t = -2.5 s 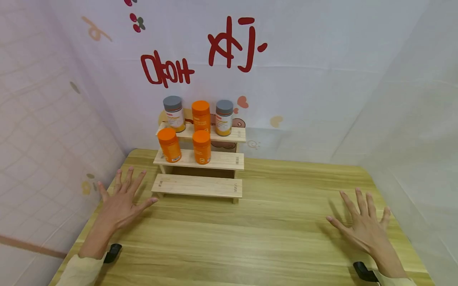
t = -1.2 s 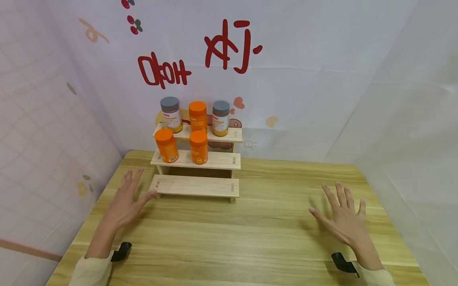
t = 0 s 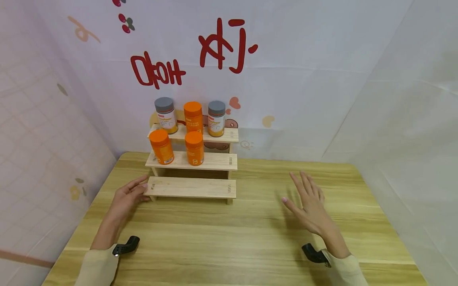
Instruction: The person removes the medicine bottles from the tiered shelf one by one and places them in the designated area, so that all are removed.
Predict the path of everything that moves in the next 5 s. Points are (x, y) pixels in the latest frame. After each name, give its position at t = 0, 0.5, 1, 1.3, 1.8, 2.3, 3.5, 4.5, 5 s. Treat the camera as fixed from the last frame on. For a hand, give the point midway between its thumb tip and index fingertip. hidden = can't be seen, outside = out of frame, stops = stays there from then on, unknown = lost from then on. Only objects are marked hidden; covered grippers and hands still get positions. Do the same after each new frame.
right hand: (288, 188) (278, 182) (261, 175) (252, 170) (244, 162) (234, 155) (219, 131) (215, 115) (216, 115)

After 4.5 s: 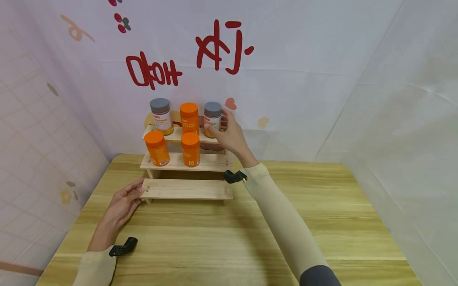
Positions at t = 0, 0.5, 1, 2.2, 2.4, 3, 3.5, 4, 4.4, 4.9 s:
small white bottle with gray cap: (213, 120) (212, 121) (218, 121) (239, 134) (242, 136) (248, 147) (253, 154) (259, 159) (262, 162) (264, 165)
right hand: (212, 116) (212, 116) (217, 117) (237, 131) (240, 134) (247, 144) (252, 152) (258, 157) (263, 160) (264, 164)

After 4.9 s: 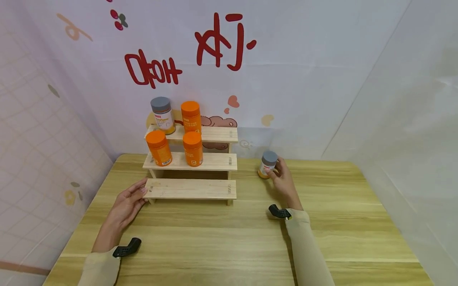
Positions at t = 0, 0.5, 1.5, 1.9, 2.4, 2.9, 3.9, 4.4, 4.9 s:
orange medicine bottle: (191, 118) (191, 118) (191, 118) (191, 118) (191, 118) (191, 118) (192, 118) (194, 118) (205, 118)
right hand: (269, 163) (273, 160) (268, 146) (247, 141) (228, 131) (214, 121) (188, 116) (188, 115) (201, 114)

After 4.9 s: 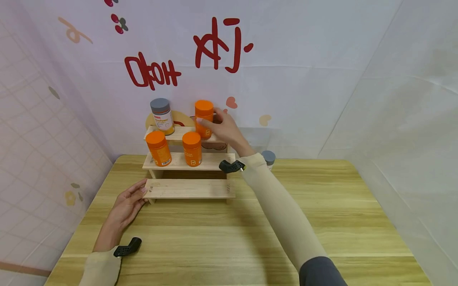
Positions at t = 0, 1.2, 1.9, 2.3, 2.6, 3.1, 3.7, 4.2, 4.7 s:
orange medicine bottle: (204, 119) (243, 129) (266, 136) (278, 141) (285, 145) (291, 154) (289, 164) stops
right hand: (200, 115) (239, 127) (264, 132) (277, 137) (284, 141) (291, 150) (289, 162) stops

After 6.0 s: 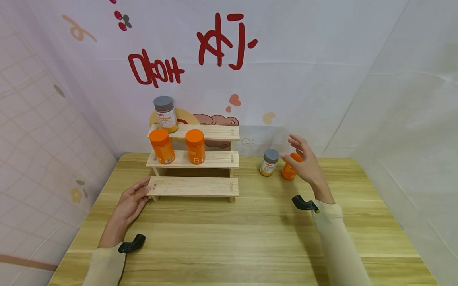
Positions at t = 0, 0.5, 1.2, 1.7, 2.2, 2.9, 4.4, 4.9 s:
right hand: (287, 145) (263, 146) (241, 141) (227, 132) (213, 122) (193, 112) (168, 115) (163, 114)

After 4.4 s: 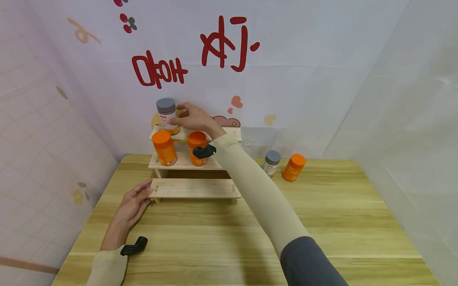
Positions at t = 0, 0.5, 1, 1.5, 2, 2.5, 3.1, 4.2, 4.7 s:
large white bottle with gray cap: (168, 116) (168, 119) (169, 116) (178, 111) (195, 107) (208, 108) (221, 112) (239, 128) (249, 140)
right hand: (171, 114) (165, 113) (167, 112) (175, 108) (192, 103) (206, 105) (219, 107) (238, 126) (249, 137)

